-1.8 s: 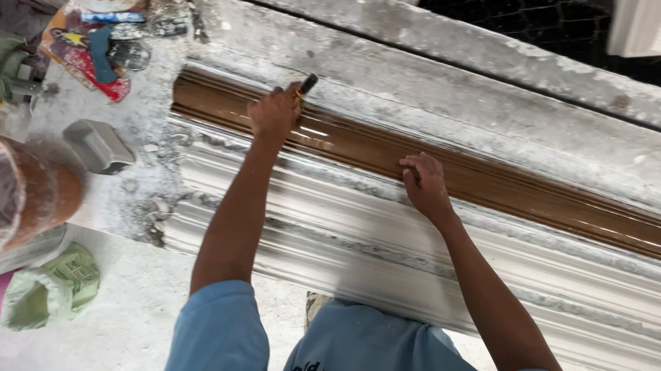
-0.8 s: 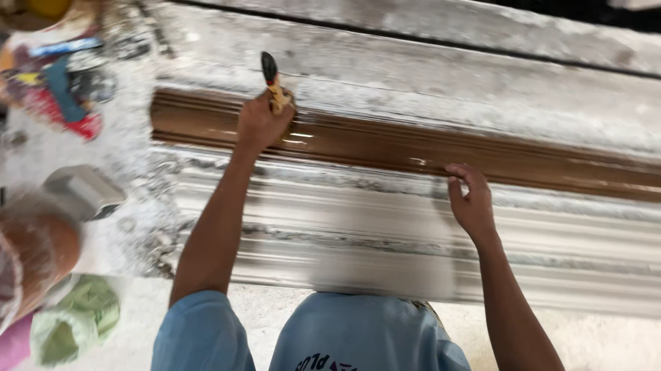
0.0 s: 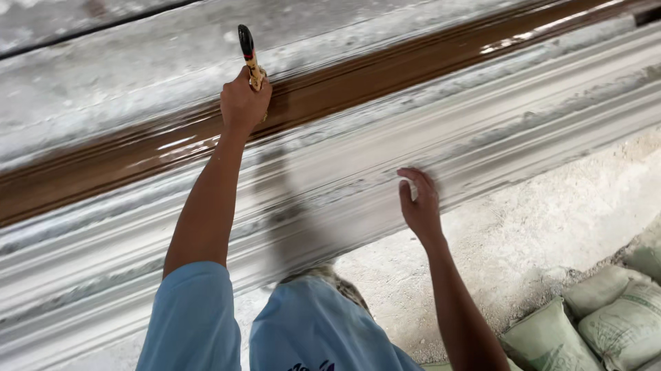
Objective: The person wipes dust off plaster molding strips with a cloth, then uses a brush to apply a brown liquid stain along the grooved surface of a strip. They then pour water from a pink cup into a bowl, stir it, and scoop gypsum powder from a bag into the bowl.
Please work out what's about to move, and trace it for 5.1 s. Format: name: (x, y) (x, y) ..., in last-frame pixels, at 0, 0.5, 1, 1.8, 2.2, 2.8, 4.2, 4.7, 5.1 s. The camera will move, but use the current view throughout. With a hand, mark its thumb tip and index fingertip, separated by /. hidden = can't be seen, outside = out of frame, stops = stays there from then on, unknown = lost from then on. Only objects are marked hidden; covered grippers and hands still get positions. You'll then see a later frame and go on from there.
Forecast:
wooden-handled paintbrush: (254, 72) (423, 29) outside outside (512, 23) (305, 82) outside outside outside
left hand: (267, 79)/(259, 75) (428, 35)/(416, 32) outside outside (505, 33)/(497, 13) (314, 86)/(289, 74) outside outside outside
right hand: (402, 180)/(398, 170) (508, 128)/(506, 118) (630, 80)/(629, 69) outside (595, 33)/(587, 29) (383, 99)/(375, 94) outside outside outside

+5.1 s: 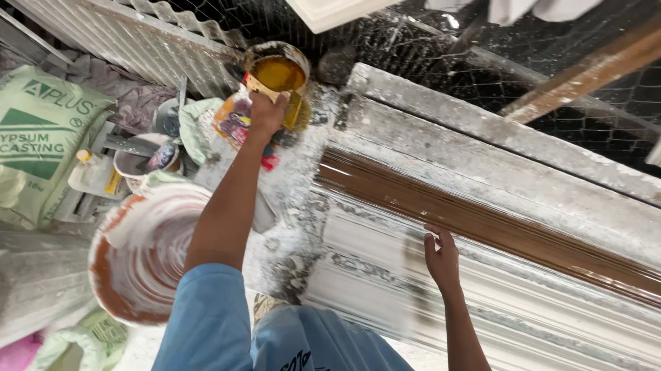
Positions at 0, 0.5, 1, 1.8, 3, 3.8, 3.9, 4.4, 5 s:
wooden-handled paintbrush: (275, 99) (301, 75) (290, 68) hidden hidden hidden hidden hidden hidden
plaster-coated orange bucket: (153, 253) (153, 253) (153, 253) (151, 267) outside outside outside outside outside
left hand: (287, 93)/(267, 93) (310, 75)/(309, 79) (248, 89)/(248, 75) (146, 209)/(139, 223) outside outside outside outside outside
right hand: (427, 233)/(426, 225) (363, 244)/(366, 234) (327, 251)/(329, 240) (269, 275)/(274, 264) outside outside outside outside outside

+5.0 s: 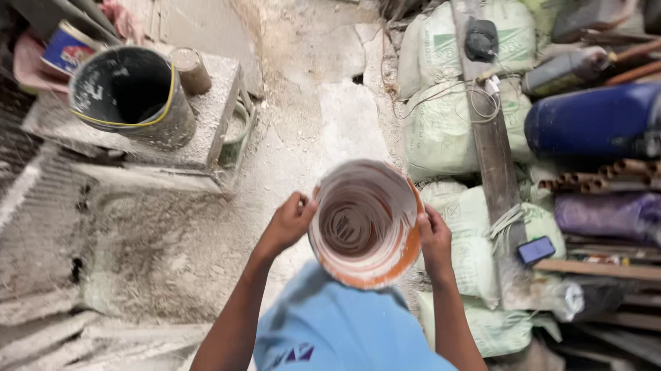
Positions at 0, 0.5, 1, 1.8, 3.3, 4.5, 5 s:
plaster-coated orange bucket: (365, 224) (385, 56) outside outside outside outside outside
left hand: (315, 205)/(308, 210) (339, 46)/(333, 61) outside outside outside (284, 16)/(290, 24) unknown
right hand: (422, 218)/(421, 206) (433, 49)/(432, 46) outside outside outside outside outside

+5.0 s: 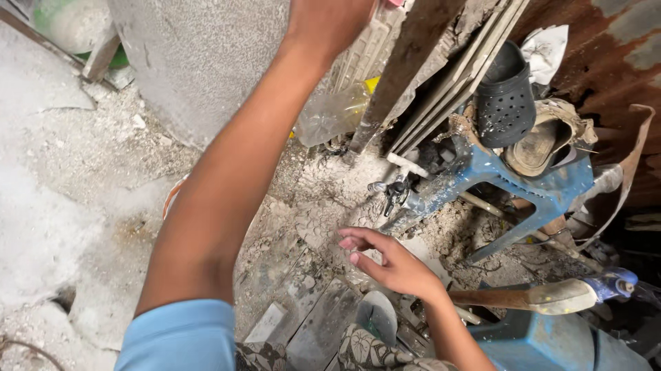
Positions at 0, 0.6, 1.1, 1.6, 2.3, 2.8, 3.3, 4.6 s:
pink plastic dipper cup: (299, 27) (176, 83) (361, 196) (352, 188) (356, 195) (363, 198) (364, 199) (357, 197)
right hand: (352, 258)/(342, 231) (399, 222)/(405, 195) (376, 190)/(378, 181) stops

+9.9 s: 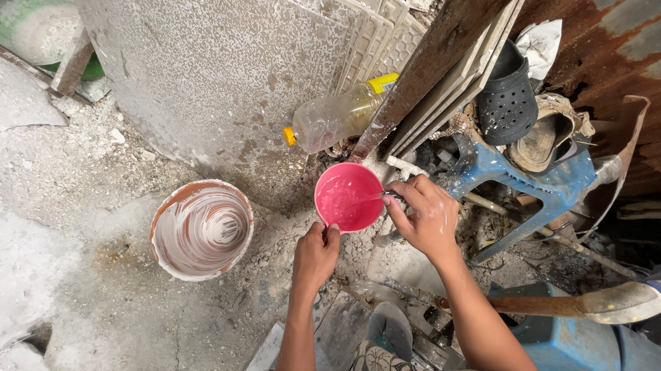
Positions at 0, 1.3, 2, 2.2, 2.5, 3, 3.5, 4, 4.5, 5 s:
metal faucet handle: (393, 195) (394, 194) (394, 190) (394, 188) (395, 188) (395, 187) (398, 178) stops
right hand: (384, 197)/(392, 188) (387, 196)/(393, 187) (388, 193)/(394, 184) (388, 191)/(395, 183) (387, 191)/(395, 182) (385, 189)/(395, 180) (388, 177)/(397, 171) stops

